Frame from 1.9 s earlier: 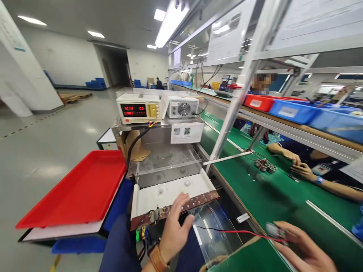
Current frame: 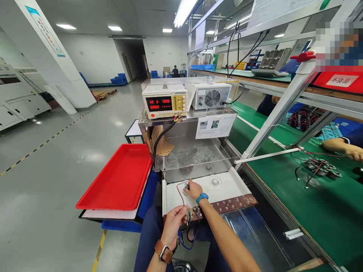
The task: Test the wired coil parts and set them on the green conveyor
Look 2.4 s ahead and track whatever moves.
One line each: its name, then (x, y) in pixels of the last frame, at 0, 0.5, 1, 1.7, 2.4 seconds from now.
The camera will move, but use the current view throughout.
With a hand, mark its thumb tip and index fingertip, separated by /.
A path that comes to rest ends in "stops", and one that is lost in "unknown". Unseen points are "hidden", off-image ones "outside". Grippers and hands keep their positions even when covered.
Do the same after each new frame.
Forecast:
left hand: (187, 206)/(189, 207) (195, 199)/(195, 202) (197, 199)/(193, 204) stops

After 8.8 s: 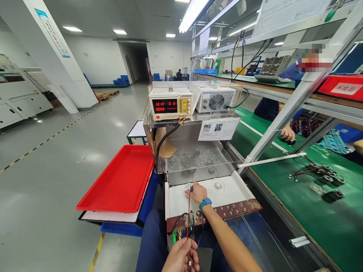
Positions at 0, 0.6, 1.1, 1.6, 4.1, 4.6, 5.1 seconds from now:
left hand: (191, 235)/(195, 247) (196, 221)/(197, 225) (200, 202)/(200, 204) (199, 203)/(199, 206) unknown
right hand: (187, 190)/(193, 187) (186, 192)/(192, 186) (190, 193)/(193, 188) (190, 192)/(193, 188) outside unknown

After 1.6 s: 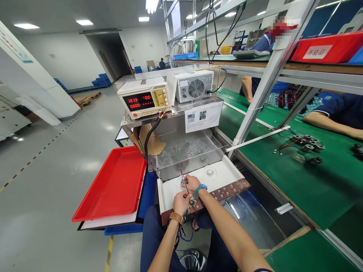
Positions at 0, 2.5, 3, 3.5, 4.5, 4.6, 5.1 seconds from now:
coil part with red and black wires: hidden hidden hidden outside (179, 183) stops
right hand: (182, 185)/(185, 181) outside unknown

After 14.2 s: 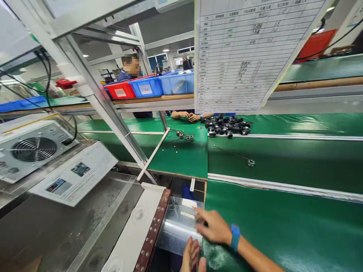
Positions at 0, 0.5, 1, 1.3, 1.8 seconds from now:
coil part with red and black wires: (251, 162) (245, 162) (202, 186) outside outside
right hand: (197, 226)/(191, 209) (241, 162)/(245, 160) (206, 185)/(203, 172) outside/(131, 264) outside

